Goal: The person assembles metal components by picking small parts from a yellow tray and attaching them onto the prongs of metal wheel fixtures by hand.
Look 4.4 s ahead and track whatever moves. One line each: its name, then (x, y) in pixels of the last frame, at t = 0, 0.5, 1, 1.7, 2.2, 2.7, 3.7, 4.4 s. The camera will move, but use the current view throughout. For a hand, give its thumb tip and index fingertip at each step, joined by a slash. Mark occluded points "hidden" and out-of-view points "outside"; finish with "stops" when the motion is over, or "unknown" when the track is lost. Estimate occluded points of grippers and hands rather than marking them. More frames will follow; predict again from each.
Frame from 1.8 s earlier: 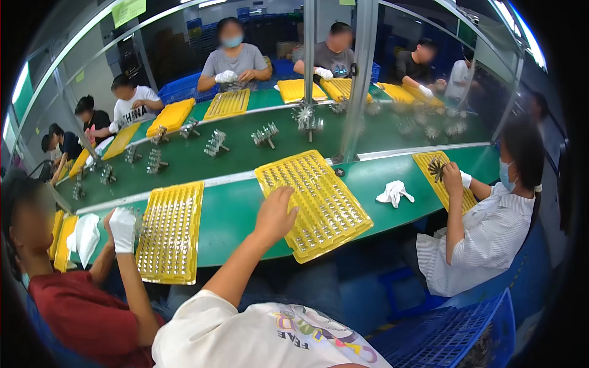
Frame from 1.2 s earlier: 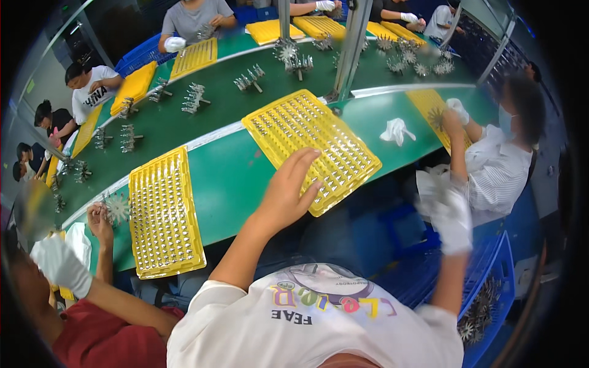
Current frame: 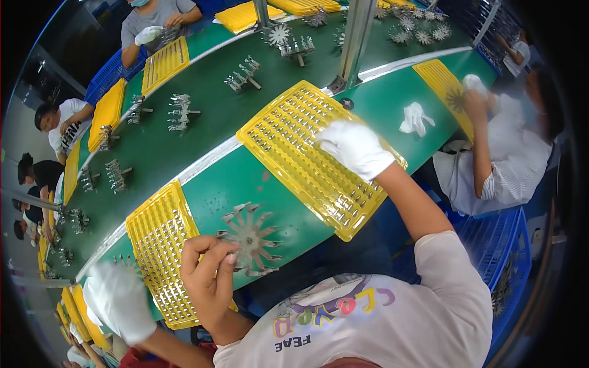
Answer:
pronged metal wheel fixture: (249, 240) (240, 210) (265, 218) (266, 234) (270, 228) (270, 219) (270, 228) (274, 222)
small silver metal part: hidden hidden hidden (279, 217) (278, 218) (264, 195) hidden hidden
left hand: (235, 254)/(234, 245) (231, 220)/(232, 211) (259, 219)/(262, 209) (266, 232)/(267, 227) (273, 229)/(270, 221) (258, 231)/(258, 219) (264, 226)/(263, 217) (284, 240)/(270, 223)
right hand: (323, 151)/(321, 145) (319, 135)/(318, 133) (291, 199)/(284, 193) (286, 214)/(280, 209) (284, 218)/(282, 213) (306, 144)/(300, 139) (292, 206)/(287, 200) (288, 213)/(285, 206)

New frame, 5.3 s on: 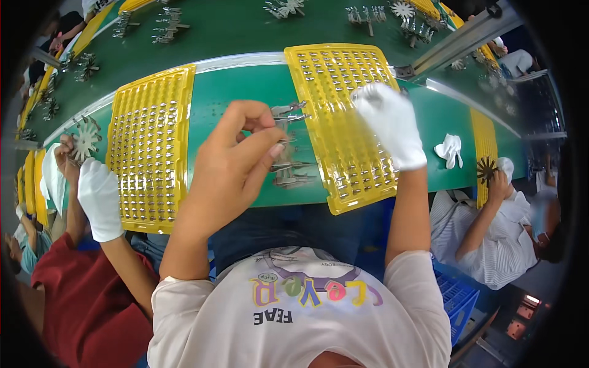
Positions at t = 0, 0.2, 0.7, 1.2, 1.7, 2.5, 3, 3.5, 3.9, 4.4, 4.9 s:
pronged metal wheel fixture: (286, 147) (301, 152) (302, 167) (311, 161) (299, 151) (300, 160) (302, 166) (303, 163) (303, 165) (299, 148) (282, 154)
small silver metal part: hidden (323, 143) (319, 163) (311, 155) hidden hidden hidden hidden hidden hidden hidden
small silver metal part: hidden hidden hidden hidden hidden (330, 147) (326, 156) (326, 154) (314, 157) hidden hidden
left hand: (271, 148)/(279, 136) (290, 154)/(295, 143) (295, 168)/(298, 161) (290, 180)/(301, 162) (283, 155)/(292, 145) (297, 161)/(310, 152) (301, 166)/(311, 158) (300, 163)/(310, 156) (300, 162)/(303, 156) (279, 164)/(283, 155) (268, 152)/(277, 141)
right hand: (357, 106)/(356, 101) (336, 147)/(333, 137) (327, 166)/(331, 159) (323, 160)/(324, 150) (381, 133)/(383, 131) (340, 155)/(339, 145) (336, 162)/(334, 154) (336, 161)/(336, 152) (323, 160)/(323, 153) (335, 153)/(335, 136) (381, 141)/(383, 141)

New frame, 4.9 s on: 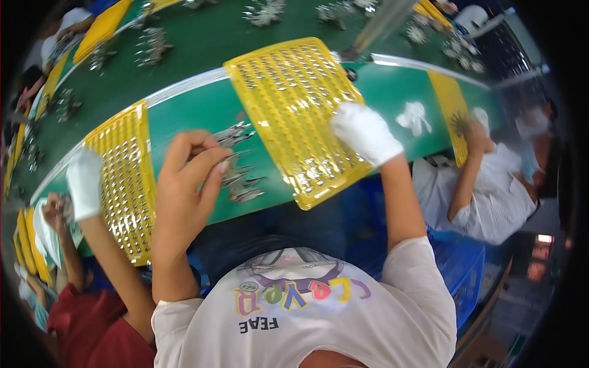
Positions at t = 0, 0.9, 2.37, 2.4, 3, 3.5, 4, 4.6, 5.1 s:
pronged metal wheel fixture: (233, 164) (192, 160) (233, 177) (235, 176) (247, 160) (243, 169) (248, 169) (256, 177) (252, 163)
small silver metal part: hidden hidden hidden hidden hidden hidden (285, 152) (260, 162) (256, 151)
left hand: (220, 165)/(225, 153) (184, 156)/(184, 148) (227, 173)/(227, 165) (229, 174)/(229, 165) (235, 180)/(239, 163) (226, 167)/(234, 153) (237, 162)/(242, 152) (246, 171)/(249, 161) (248, 181)/(247, 167)
right hand: (339, 128)/(341, 128) (283, 140)/(279, 131) (259, 160)/(253, 152) (260, 161)/(254, 152) (261, 155)/(257, 144) (345, 134)/(346, 133) (290, 157)/(290, 146) (273, 162)/(267, 153) (274, 157)/(266, 141)

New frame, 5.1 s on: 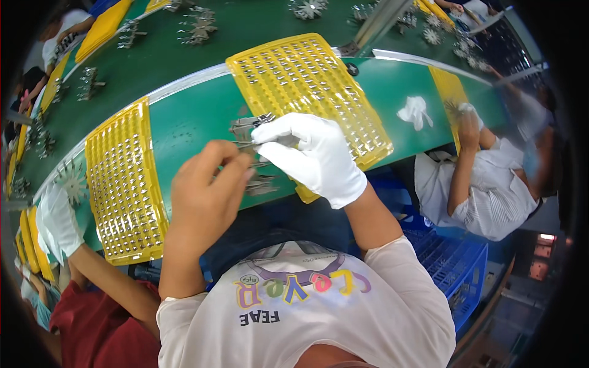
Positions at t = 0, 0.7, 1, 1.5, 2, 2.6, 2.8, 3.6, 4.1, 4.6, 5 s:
pronged metal wheel fixture: (251, 156) (238, 156) (247, 161) (248, 170) (256, 155) (248, 162) (242, 163) (255, 172) (254, 167) (275, 156) (255, 156)
small silver metal part: hidden hidden (326, 143) (263, 157) (264, 147) hidden hidden hidden hidden hidden hidden
small silver metal part: hidden hidden hidden hidden hidden hidden hidden (267, 156) (257, 157) (279, 142) hidden
left hand: (247, 174)/(246, 160) (223, 156)/(230, 143) (233, 160)/(238, 149) (242, 168)/(245, 161) (259, 171)/(255, 152) (233, 167)/(237, 157) (225, 164)/(231, 153) (243, 171)/(246, 162) (252, 168)/(249, 163) (271, 171)/(271, 152) (243, 157)/(240, 149)
right hand: (272, 149)/(264, 135) (348, 136)/(352, 135) (328, 147)/(330, 141) (275, 157)/(267, 149) (270, 151)/(271, 143) (352, 121)/(350, 117) (351, 121)/(351, 118) (279, 161)/(272, 151) (265, 158)/(264, 153) (287, 144)/(287, 136) (320, 150)/(319, 141)

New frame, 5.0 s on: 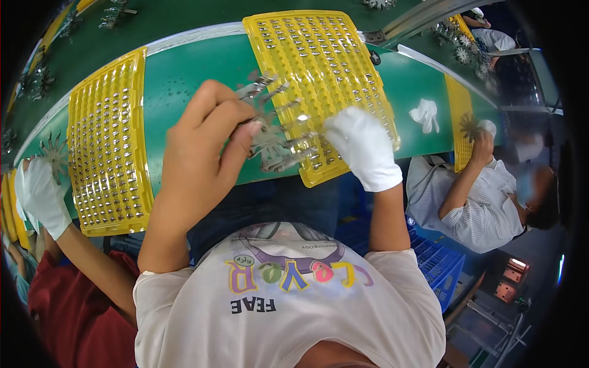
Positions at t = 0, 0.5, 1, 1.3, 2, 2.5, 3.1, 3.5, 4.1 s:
pronged metal wheel fixture: (267, 129) (249, 122) (276, 148) (281, 148) (272, 130) (220, 103) (225, 135) (246, 136) (287, 108)
left hand: (252, 128)/(251, 118) (235, 124)/(241, 110) (264, 145)/(275, 136) (268, 149)/(277, 137) (265, 165)/(269, 150) (199, 115)/(197, 110) (210, 140)/(208, 131) (227, 143)/(234, 128) (283, 109)/(291, 98)
right hand: (329, 131)/(330, 122) (330, 131)/(334, 129) (301, 138)/(297, 129) (307, 142)/(307, 133) (288, 140)/(289, 133) (336, 139)/(334, 135) (339, 134)/(342, 136) (325, 142)/(329, 137) (353, 131)/(358, 128)

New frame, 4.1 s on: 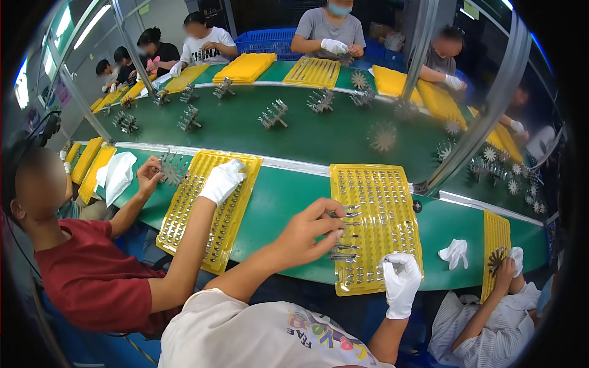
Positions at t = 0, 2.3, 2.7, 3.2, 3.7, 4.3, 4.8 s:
pronged metal wheel fixture: (341, 234) (293, 227) (300, 220) (298, 218) (301, 223) (305, 247) (315, 259)
small silver metal part: hidden hidden hidden hidden (353, 261) (357, 271) (354, 276)
left hand: (338, 234)/(344, 229) (278, 225)/(278, 223) (281, 215)/(283, 212) (280, 215)/(282, 212) (286, 220)/(289, 217) (292, 248)/(297, 242) (302, 257)/(310, 252)
right hand: (385, 262)/(388, 260) (384, 259)/(384, 256) (367, 262)/(369, 264) (357, 264)/(361, 260) (348, 267)/(351, 263) (352, 277)/(357, 272) (354, 281)/(356, 276)

